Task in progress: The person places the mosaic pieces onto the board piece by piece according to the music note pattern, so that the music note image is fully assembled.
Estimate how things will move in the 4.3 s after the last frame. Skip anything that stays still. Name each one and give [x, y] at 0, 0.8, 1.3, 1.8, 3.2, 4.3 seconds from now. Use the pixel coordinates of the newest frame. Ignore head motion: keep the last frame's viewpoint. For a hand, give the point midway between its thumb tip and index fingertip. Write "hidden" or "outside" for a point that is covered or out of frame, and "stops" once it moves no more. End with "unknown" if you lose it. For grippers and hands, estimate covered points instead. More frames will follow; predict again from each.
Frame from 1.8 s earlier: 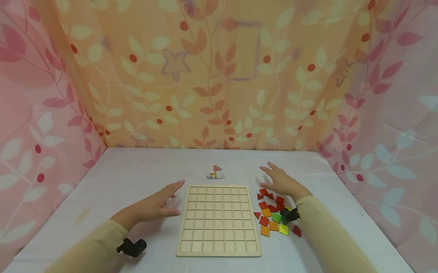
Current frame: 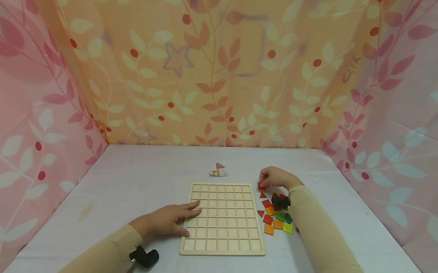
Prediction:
red square tile: [261, 186] [222, 185] stops
red triangle tile: [263, 196] hidden hidden hidden [262, 196] [234, 185]
right hand: [260, 186] [223, 184] [221, 187] [224, 186] [262, 196] [233, 187]

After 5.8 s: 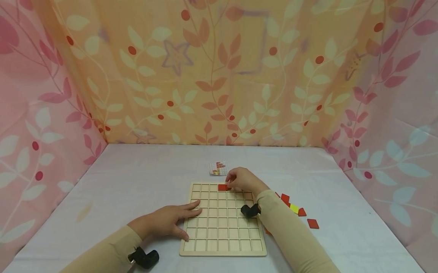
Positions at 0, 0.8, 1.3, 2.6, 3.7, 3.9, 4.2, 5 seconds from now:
red square tile: [285, 198] [285, 198] [285, 198] [285, 198] [282, 194] [273, 188] [255, 187] [224, 192]
right hand: [226, 187] [229, 189] [231, 190] [265, 187] [281, 196] [272, 191] [254, 187] [225, 189]

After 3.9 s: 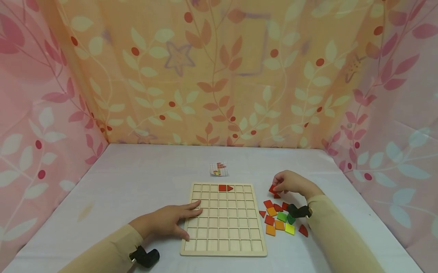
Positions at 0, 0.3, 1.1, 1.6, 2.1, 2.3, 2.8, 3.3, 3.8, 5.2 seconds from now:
red square tile: [273, 189] [256, 187] [225, 192] [223, 195] stops
red square tile: [269, 204] [269, 204] [269, 204] [269, 204] [269, 204] [269, 204] [269, 204] [269, 204] [270, 204] [232, 194]
right hand: [272, 191] [255, 187] [225, 189] [222, 193] [224, 194] [231, 192] [258, 195] [268, 205] [269, 206] [232, 192]

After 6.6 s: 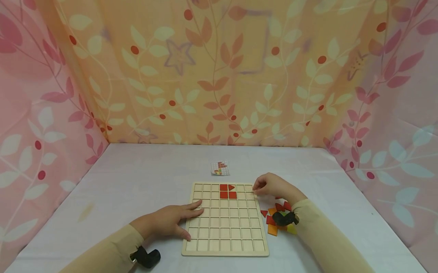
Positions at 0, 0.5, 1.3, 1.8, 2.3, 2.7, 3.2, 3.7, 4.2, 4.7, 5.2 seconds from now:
red triangle tile: [264, 213] [264, 213] [263, 213] [261, 205] [244, 195] stops
right hand: [254, 193] [264, 209] [263, 216] [262, 207] [243, 196] [239, 195] [239, 196] [242, 193] [264, 194] [282, 202] [288, 208]

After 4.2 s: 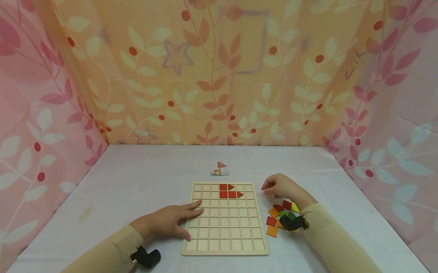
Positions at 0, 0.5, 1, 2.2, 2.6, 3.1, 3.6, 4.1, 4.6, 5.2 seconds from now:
red square tile: [287, 205] [287, 205] [287, 204] [234, 197] [224, 201] stops
right hand: [263, 193] [281, 201] [288, 207] [235, 195] [225, 199] [224, 202] [225, 201] [250, 196] [270, 211] [270, 222]

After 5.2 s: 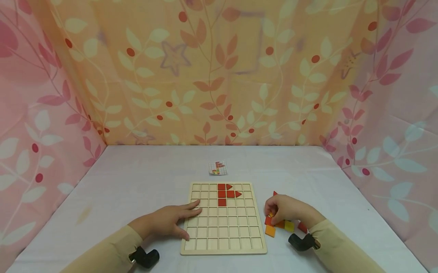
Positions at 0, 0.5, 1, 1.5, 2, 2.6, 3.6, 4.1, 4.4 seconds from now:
red square tile: [269, 221] [270, 220] [258, 205] [238, 199] [231, 201] stops
right hand: [268, 221] [268, 221] [256, 204] [237, 197] [232, 199] [232, 202] [281, 199] [302, 209] [312, 220]

